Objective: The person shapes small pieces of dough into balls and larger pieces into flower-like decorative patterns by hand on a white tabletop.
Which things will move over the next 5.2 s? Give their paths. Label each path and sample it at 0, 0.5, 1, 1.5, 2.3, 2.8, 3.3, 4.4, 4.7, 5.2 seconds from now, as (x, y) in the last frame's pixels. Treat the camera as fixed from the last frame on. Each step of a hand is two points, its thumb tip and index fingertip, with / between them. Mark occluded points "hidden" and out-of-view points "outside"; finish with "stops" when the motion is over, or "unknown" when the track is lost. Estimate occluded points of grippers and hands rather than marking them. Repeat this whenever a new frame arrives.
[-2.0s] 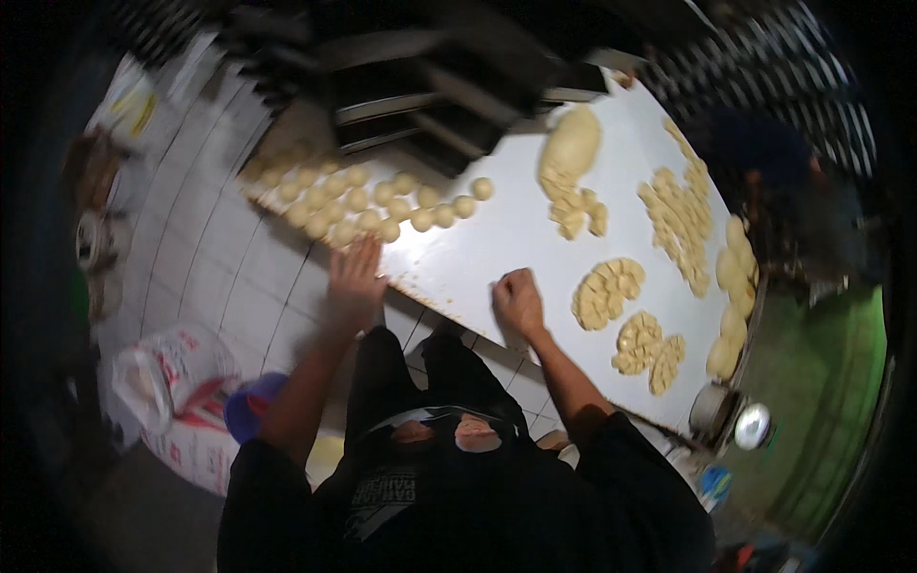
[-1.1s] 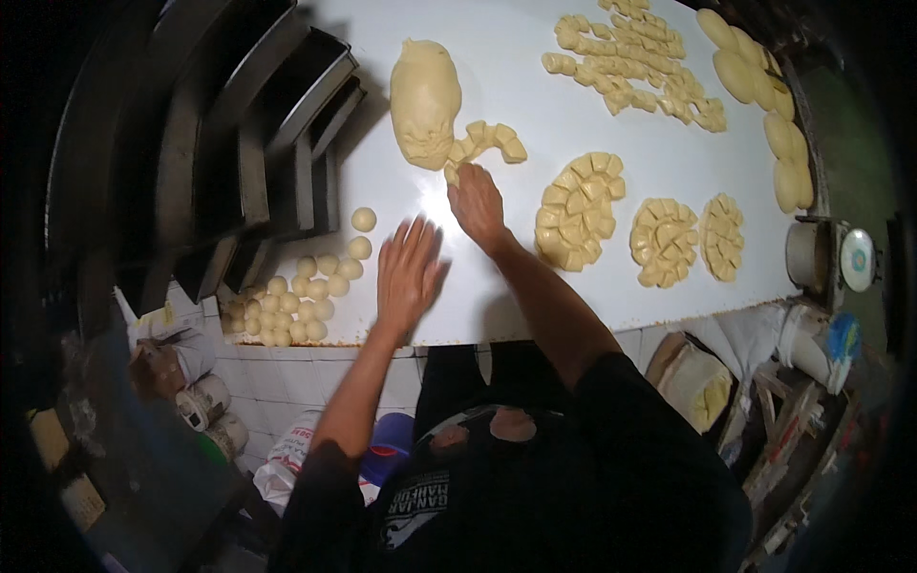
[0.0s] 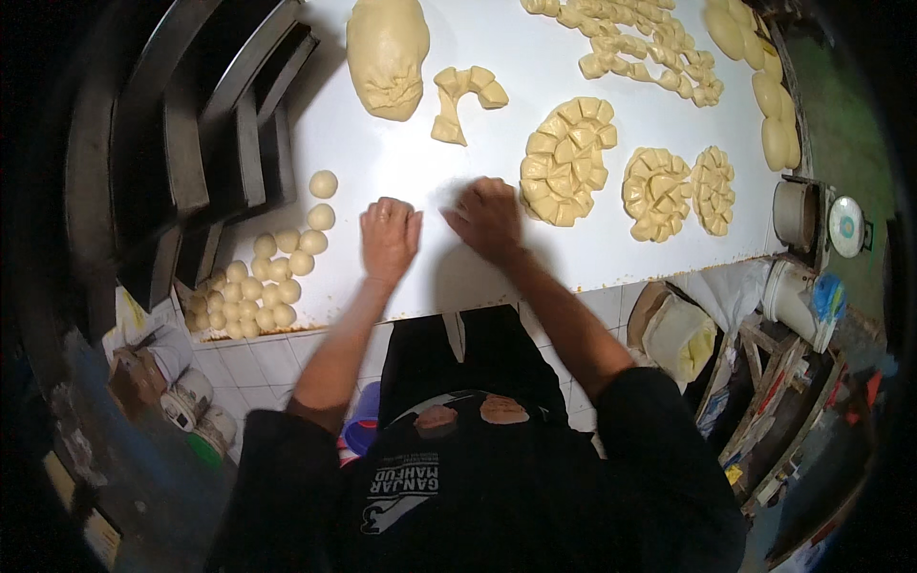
small dough ball: hidden hidden hidden hidden hidden hidden (431, 249) (306, 311) stops
small dough ball: hidden hidden hidden hidden (359, 163) (327, 162) stops
small dough piece: hidden hidden hidden (448, 129) (448, 129) (448, 129) (448, 129) (429, 244) (418, 308) (403, 304)
small dough piece: (449, 82) (449, 82) (449, 82) (449, 82) (449, 82) (449, 82) (449, 82) (449, 82) (449, 82) (428, 258)
left hand: (422, 226)/(412, 221) (429, 289)/(421, 285) (389, 250)/(374, 244) (402, 236)/(392, 231) (428, 274)/(416, 261) (426, 324)/(392, 300) (392, 350)/(372, 340) (410, 283)/(418, 268) (401, 285)/(414, 278) (395, 278)/(397, 265)
right hand: (447, 222)/(461, 214) (460, 273)/(471, 268) (431, 134)/(436, 135) (449, 228)/(457, 223) (363, 179)/(358, 144) (415, 257)/(417, 249) (434, 267)/(423, 255) (434, 246)/(429, 232) (440, 139)/(441, 119) (429, 267)/(433, 247)

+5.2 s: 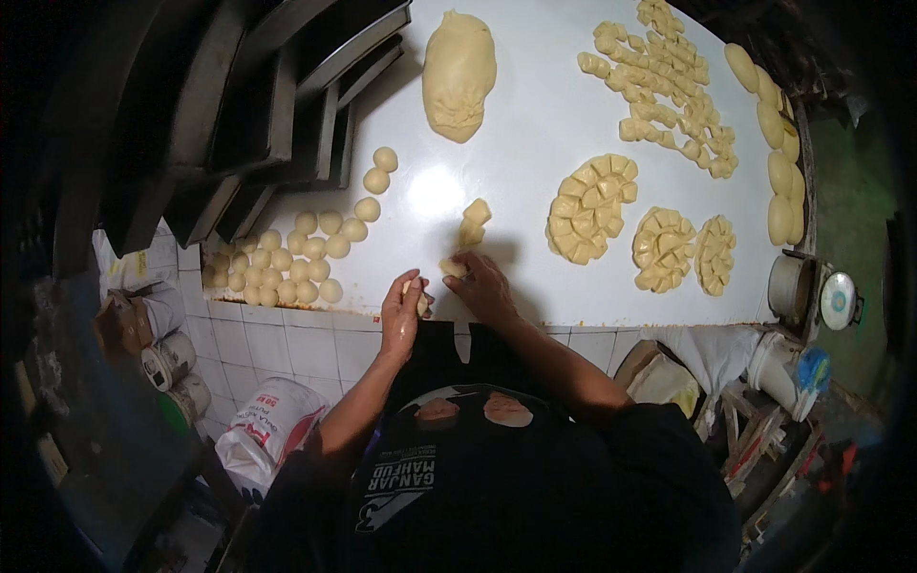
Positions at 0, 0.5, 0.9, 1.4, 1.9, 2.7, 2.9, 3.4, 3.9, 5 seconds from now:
small dough piece: (423, 304) (415, 292) (409, 282) (475, 304) (426, 283) hidden hidden hidden hidden (423, 286)
small dough piece: (453, 266) (478, 312) (519, 295) (515, 305) hidden hidden hidden hidden hidden (524, 296)
left hand: (416, 282)/(419, 271) (458, 255)/(470, 223) (404, 284)/(400, 259) (481, 288)/(483, 275) (438, 287)/(432, 258) (459, 302)/(457, 294) (437, 273)/(430, 263) (441, 299)/(439, 292) (438, 259)/(429, 250) (428, 294)/(413, 269)
right hand: (448, 278)/(456, 260) (477, 308)/(481, 303) (524, 276)/(501, 274) (501, 290)/(496, 292) (514, 260)/(522, 255) (470, 291)/(484, 280) (492, 263)/(506, 263) (480, 282)/(493, 277) (483, 258)/(498, 254) (526, 312)/(521, 288)

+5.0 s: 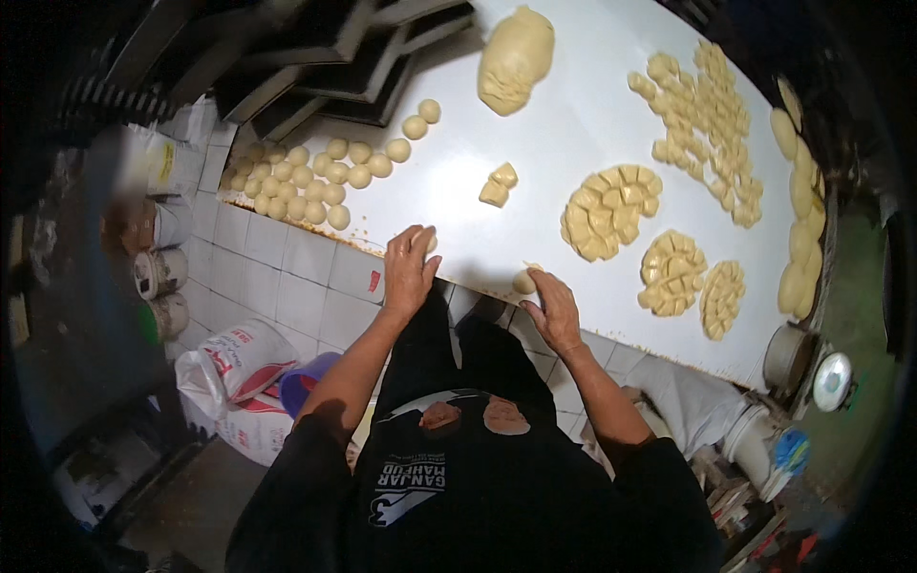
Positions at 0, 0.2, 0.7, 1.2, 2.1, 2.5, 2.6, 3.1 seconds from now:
small dough piece: (428, 244) (399, 235) (348, 205) stops
small dough piece: (524, 282) (448, 239) (401, 184) stops
cut dough chunk: (493, 193) (493, 193) (495, 197) (427, 251) hidden hidden hidden hidden
cut dough chunk: (504, 176) (504, 176) (507, 181) (518, 280) hidden hidden hidden (520, 253)
left hand: (430, 255)/(423, 223) (401, 241)/(391, 214) (485, 215)/(467, 172) (447, 251)/(440, 228) (457, 257)/(449, 252) (440, 258)/(437, 247) (455, 230)/(446, 222) (443, 266)/(442, 252)
right hand: (523, 299)/(524, 273) (447, 246)/(447, 225) (511, 180)/(512, 171) (521, 283)/(527, 270) (487, 253)/(502, 256) (493, 261)/(506, 255) (489, 231)/(507, 230) (508, 258)/(511, 244)

